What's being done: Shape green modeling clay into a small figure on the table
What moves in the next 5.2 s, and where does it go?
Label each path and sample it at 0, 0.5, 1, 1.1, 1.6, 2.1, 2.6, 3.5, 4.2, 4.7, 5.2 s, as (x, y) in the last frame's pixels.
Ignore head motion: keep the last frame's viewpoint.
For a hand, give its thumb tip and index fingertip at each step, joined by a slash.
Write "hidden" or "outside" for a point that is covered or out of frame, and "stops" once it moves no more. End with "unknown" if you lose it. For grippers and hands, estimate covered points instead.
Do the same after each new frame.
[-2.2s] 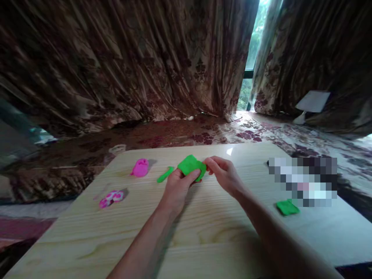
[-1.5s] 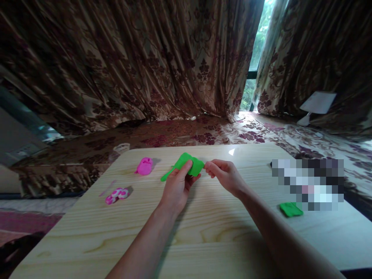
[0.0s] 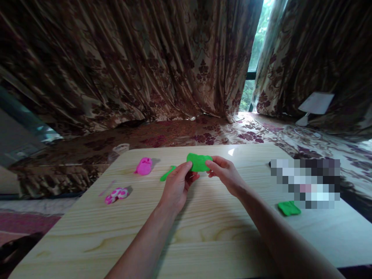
flattened green clay sheet: (199, 162) (201, 164) (203, 161) (204, 163) (206, 165) (203, 167) (207, 163) (207, 163) (204, 167) (202, 171) (202, 173)
left hand: (192, 164)/(193, 163) (192, 165)/(193, 164) (193, 163)/(194, 165) (195, 165)/(196, 164) (195, 164)/(195, 164) (191, 162)/(194, 164) (198, 167)/(200, 168) (194, 165)/(196, 165) (192, 163)/(194, 163) (200, 169)/(201, 166) (200, 168)/(201, 164)

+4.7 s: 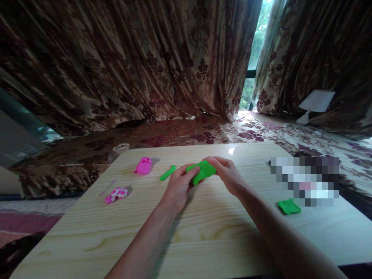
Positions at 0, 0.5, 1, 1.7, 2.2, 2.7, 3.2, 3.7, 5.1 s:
right hand: (209, 160)/(203, 164) (207, 163)/(203, 164) (208, 160)/(206, 170) (204, 165)/(206, 174) (207, 162)/(207, 171) (209, 163)/(207, 171) (207, 162)/(206, 169) (209, 160)/(206, 167) (206, 164)/(208, 171)

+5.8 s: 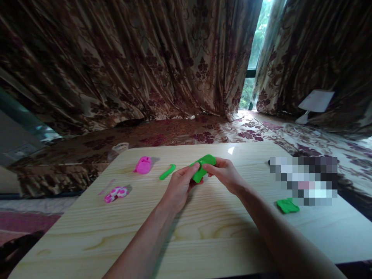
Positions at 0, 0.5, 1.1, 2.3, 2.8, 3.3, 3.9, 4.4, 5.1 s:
flattened green clay sheet: (203, 167) (205, 171) (202, 168) (203, 177) (202, 176) (199, 177) (205, 188) (200, 187) (195, 160)
left hand: (199, 167)/(203, 169) (202, 171)/(202, 169) (192, 163)/(194, 162) (198, 166)/(202, 165) (197, 165)/(201, 163) (196, 165)/(196, 165) (196, 190)/(202, 180) (191, 189)/(192, 187) (196, 161)/(201, 161)
right hand: (204, 166)/(203, 168) (206, 166)/(205, 167) (204, 168)/(203, 171) (209, 159)/(195, 157) (209, 159)/(197, 156) (201, 169)/(197, 173) (212, 194)/(209, 183) (214, 189)/(214, 187) (205, 157)/(200, 160)

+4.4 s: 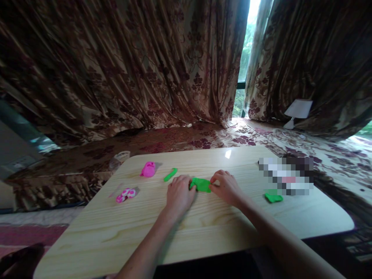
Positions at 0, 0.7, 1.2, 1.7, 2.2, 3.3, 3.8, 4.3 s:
flattened green clay sheet: (201, 184) (196, 161) (198, 167) (200, 169) (203, 170) stops
left hand: (193, 186)/(194, 185) (197, 161)/(200, 162) (198, 165)/(201, 166) (201, 166)/(203, 167) (203, 168)/(204, 176) (203, 169)/(204, 168) (204, 170)/(206, 170) (200, 167)/(203, 167)
right hand: (212, 186)/(212, 185) (203, 158)/(199, 161) (204, 160)/(200, 162) (207, 157)/(202, 162) (207, 157)/(204, 162) (203, 162)/(203, 169) (204, 162)/(205, 167) (206, 157)/(204, 166)

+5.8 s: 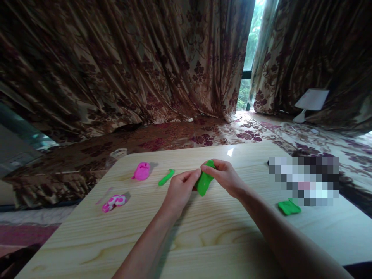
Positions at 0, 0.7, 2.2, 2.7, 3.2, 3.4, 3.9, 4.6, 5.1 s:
flattened green clay sheet: (205, 178) (197, 172) (194, 168) (199, 165) (194, 172) (194, 172) (194, 175) (189, 174) (189, 175)
left hand: (199, 172)/(204, 172) (195, 170)/(196, 169) (189, 168)/(191, 169) (195, 170)/(196, 177) (193, 170)/(194, 169) (192, 170)/(193, 169) (195, 171)/(194, 170) (190, 170)/(189, 168) (191, 170)/(188, 168)
right hand: (203, 167)/(202, 172) (207, 160)/(203, 164) (202, 171)/(203, 159) (207, 163)/(204, 163) (199, 172)/(195, 170) (199, 172)/(198, 171) (201, 170)/(199, 171) (200, 173)/(193, 167) (200, 174)/(191, 170)

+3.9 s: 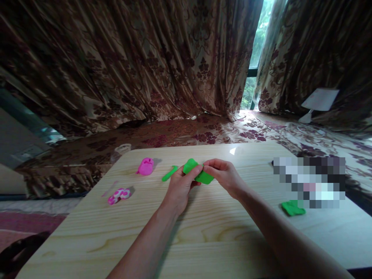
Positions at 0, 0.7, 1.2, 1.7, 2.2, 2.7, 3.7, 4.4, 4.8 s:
flattened green clay sheet: (198, 171) (194, 171) (193, 171) (193, 170) (192, 172) (192, 170) (190, 171) (191, 170) (198, 173)
left hand: (199, 167)/(199, 167) (195, 166)/(193, 164) (195, 167)/(193, 165) (194, 165)/(193, 164) (192, 163)/(191, 162) (195, 166)/(192, 165) (196, 167)/(192, 166) (193, 164)/(192, 162) (196, 166)/(197, 163)
right hand: (205, 167)/(203, 168) (205, 170)/(197, 163) (205, 170)/(196, 166) (205, 171)/(197, 165) (201, 175)/(196, 175) (206, 167)/(200, 163) (203, 173)/(196, 169) (204, 169)/(204, 172) (203, 169)/(204, 173)

